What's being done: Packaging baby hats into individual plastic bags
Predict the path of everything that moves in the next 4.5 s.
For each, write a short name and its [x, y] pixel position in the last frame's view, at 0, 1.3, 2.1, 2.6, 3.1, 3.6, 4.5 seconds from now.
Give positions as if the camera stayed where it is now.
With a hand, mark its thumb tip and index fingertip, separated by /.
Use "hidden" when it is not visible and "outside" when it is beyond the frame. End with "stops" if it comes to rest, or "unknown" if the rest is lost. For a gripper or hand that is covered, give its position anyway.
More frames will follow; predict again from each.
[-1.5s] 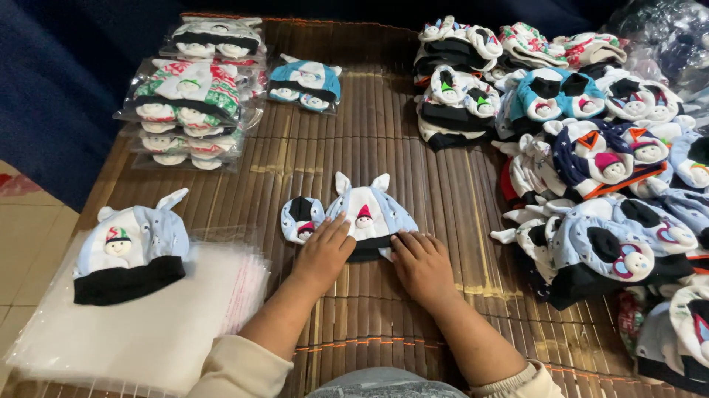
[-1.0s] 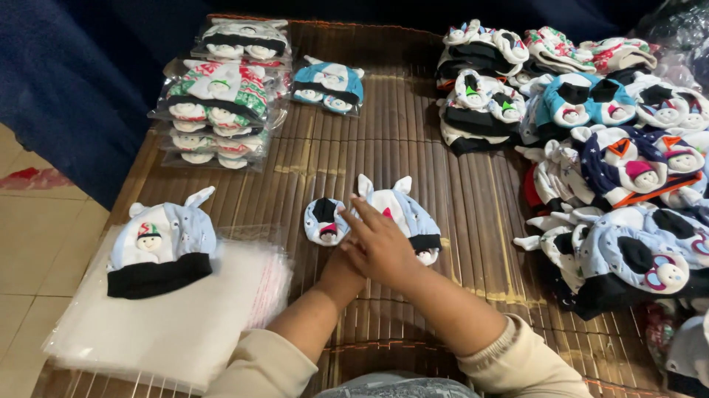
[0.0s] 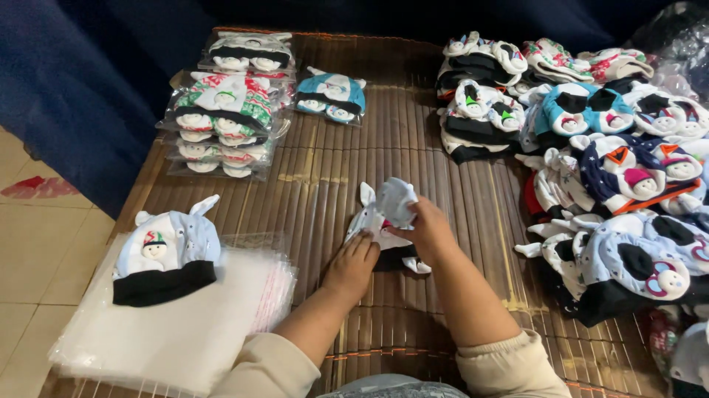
light blue baby hat with ears and pink-capped snowman: [377, 230] [402, 223] [398, 230] [397, 229] [396, 227] [401, 229] [406, 223]
light blue snowman bootie: [397, 202] [384, 252] [370, 269] [371, 269] [380, 272] stops
left hand: [373, 250]/[377, 245] [365, 235]/[362, 230] [358, 257]/[361, 252] [355, 261]/[352, 253] [353, 262]/[355, 253] [346, 260]/[352, 252] [395, 232]/[394, 202]
right hand: [403, 211]/[400, 201] [382, 274]/[376, 250] [365, 286]/[365, 262] [378, 286]/[373, 264] [425, 258]/[419, 247] [439, 260]/[440, 256] [402, 234]/[401, 211]

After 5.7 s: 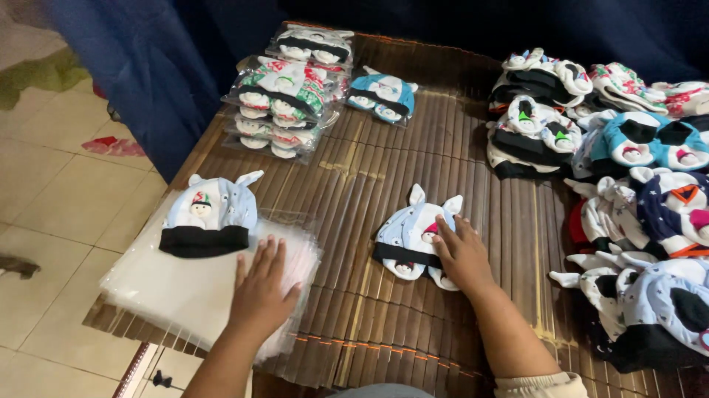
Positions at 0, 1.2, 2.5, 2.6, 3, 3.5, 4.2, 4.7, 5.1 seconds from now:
light blue baby hat with ears and pink-capped snowman: [419, 231] [419, 231] [425, 237] [426, 235] [468, 245] [482, 252] [484, 232] stops
light blue snowman bootie: [404, 269] [404, 269] [404, 269] [404, 269] [462, 287] [476, 293] hidden hidden hidden
light blue snowman bootie: [443, 279] [443, 279] [445, 279] [445, 278] [499, 280] [509, 292] hidden hidden hidden
clear plastic bag: hidden [212, 283] [359, 264] [359, 258] [364, 242] [369, 233] stops
left hand: [296, 287]/[280, 242] [267, 266]/[257, 241] [339, 263]/[328, 233] [342, 257]/[333, 230] [370, 235]/[353, 217] [416, 268]/[446, 251] [449, 272]/[444, 268] [446, 275]/[450, 261] [399, 299]/[386, 265]
right hand: [435, 240]/[440, 218] [317, 265]/[300, 264] [448, 257]/[468, 256] [450, 257]/[468, 256] [499, 255]/[515, 246] [495, 261]/[524, 261] [471, 269]/[472, 242] [460, 280]/[464, 247] [471, 285]/[469, 252]

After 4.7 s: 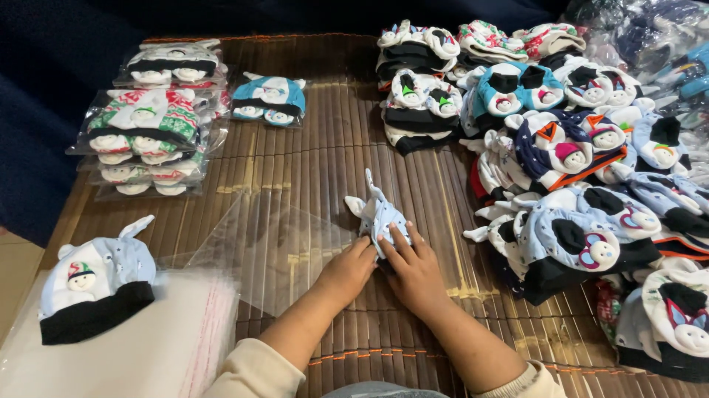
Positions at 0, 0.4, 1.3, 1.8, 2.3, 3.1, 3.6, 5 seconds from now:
light blue baby hat with ears and pink-capped snowman: [384, 221] [380, 223] [381, 223] [402, 227] [372, 293] [374, 265] [356, 267] [341, 229]
clear plastic bag: [275, 250] [274, 254] [285, 220] [286, 216] [285, 215] [282, 221] [297, 234] [310, 231]
left hand: [375, 264]/[375, 249] [336, 301]/[315, 271] [327, 290]/[321, 246] [314, 260]/[318, 244] [312, 258]/[319, 234] [328, 265]/[333, 231] [347, 270]/[354, 235] [377, 285]/[381, 246]
right hand: [386, 266]/[378, 234] [396, 268]/[384, 238] [396, 260]/[393, 229] [426, 261]/[423, 226] [403, 300]/[391, 268] [400, 268]/[398, 250] [368, 298]/[372, 263] [366, 289]/[367, 260]

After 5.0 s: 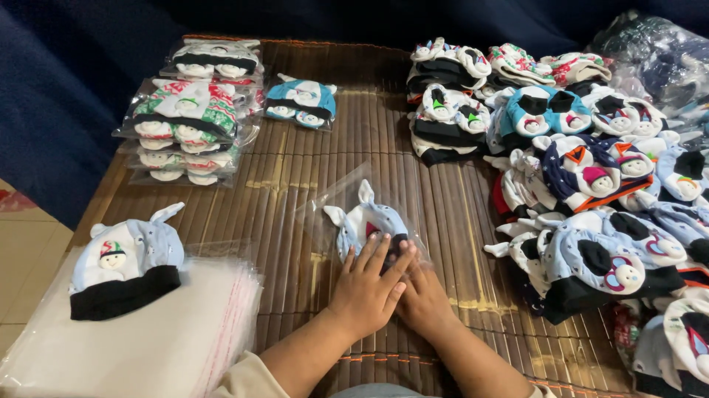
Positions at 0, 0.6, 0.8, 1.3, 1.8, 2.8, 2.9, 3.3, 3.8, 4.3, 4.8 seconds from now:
light blue baby hat with ears and pink-capped snowman: [371, 228] [366, 225] [362, 222] [380, 232] [373, 223] [362, 207] [362, 206] [362, 206] [362, 206] [358, 207] [384, 220]
light blue snowman bootie: hidden hidden hidden hidden hidden hidden hidden [357, 242] [357, 242] [354, 243] [371, 211]
light blue snowman bootie: hidden hidden hidden hidden hidden hidden hidden [389, 233] [389, 233] [386, 235] [417, 209]
clear plastic bag: [360, 223] [360, 221] [356, 218] [375, 232] [370, 227] [366, 221] [366, 221] [368, 224] [364, 221] [363, 224] [387, 212]
left hand: [403, 285]/[410, 247] [406, 291]/[423, 262] [401, 287]/[419, 259] [396, 298]/[415, 269] [398, 294]/[418, 273] [389, 282]/[405, 255] [376, 284]/[386, 248] [353, 300]/[346, 243] [366, 291]/[338, 231] [333, 259]/[338, 237] [341, 204]/[349, 189]
right hand: [389, 289]/[394, 260] [375, 286]/[372, 249] [368, 285]/[361, 247] [386, 302]/[380, 264] [373, 285]/[369, 254] [354, 261]/[355, 230] [357, 262]/[357, 233] [395, 319]/[382, 298] [423, 262]/[416, 223] [408, 252]/[396, 231] [442, 196]/[445, 185]

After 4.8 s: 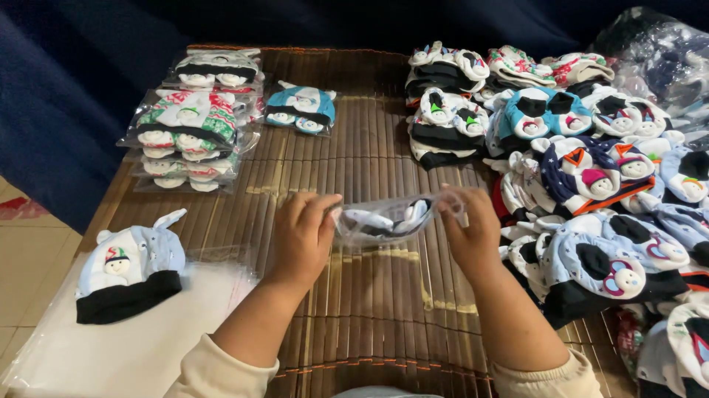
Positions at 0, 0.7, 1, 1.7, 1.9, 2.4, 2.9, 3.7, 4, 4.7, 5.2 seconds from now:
light blue baby hat with ears and pink-capped snowman: [379, 227] [382, 225] [383, 190] [375, 224] [370, 222] [370, 222] [370, 222] [366, 228] stops
light blue snowman bootie: [366, 218] [374, 205] [367, 181] [362, 265] [366, 268] [366, 268] [366, 268] [356, 265] stops
light blue snowman bootie: [412, 216] [417, 209] [410, 184] [397, 256] hidden hidden hidden [393, 258] stops
clear plastic bag: [383, 219] [385, 203] [383, 183] [377, 262] [372, 264] [372, 264] [372, 264] [369, 259] stops
left hand: [336, 211]/[344, 197] [334, 185]/[340, 185] [324, 171]/[334, 168] [348, 240]/[358, 224] [366, 228]/[367, 200] [365, 234]/[367, 201] [368, 235]/[367, 199] [322, 262]/[311, 274] [320, 279]/[318, 282] [321, 284]/[319, 280] [319, 272]/[319, 272]
right hand: [438, 203]/[440, 192] [462, 188]/[458, 184] [453, 177]/[444, 167] [420, 242]/[407, 225] [370, 222]/[372, 198] [372, 229]/[376, 202] [371, 230]/[376, 202] [416, 260]/[420, 257] [419, 271]/[421, 268] [418, 276]/[417, 274] [422, 272]/[423, 270]

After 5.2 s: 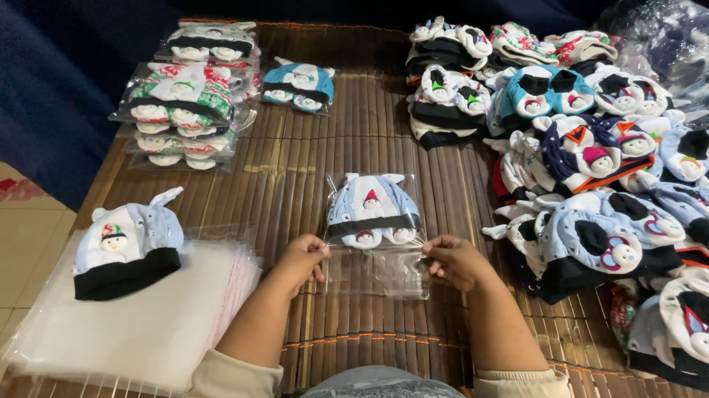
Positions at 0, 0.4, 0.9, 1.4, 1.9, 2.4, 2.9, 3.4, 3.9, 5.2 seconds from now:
light blue snowman bootie: [362, 238] [366, 231] [369, 218] [369, 230] [366, 236] [370, 248] stops
light blue snowman bootie: [400, 234] [403, 229] [409, 216] [407, 228] [405, 235] [403, 248] stops
clear plastic bag: [376, 235] [378, 227] [381, 203] [381, 206] [379, 209] [380, 219] stops
left hand: [325, 249]/[325, 249] [326, 242]/[329, 241] [333, 227]/[331, 225] [332, 239]/[331, 238] [330, 236]/[324, 236] [323, 240]/[315, 235] [380, 206]/[380, 178] [380, 207]/[379, 179] [379, 206]/[377, 181] [370, 200]/[366, 178]
right hand: [428, 250]/[428, 248] [430, 240]/[431, 240] [436, 225]/[437, 223] [429, 245]/[431, 242] [426, 244]/[430, 244] [428, 250]/[434, 248] [385, 209]/[389, 186] [385, 210]/[387, 183] [385, 207]/[386, 184] [386, 212]/[397, 187]

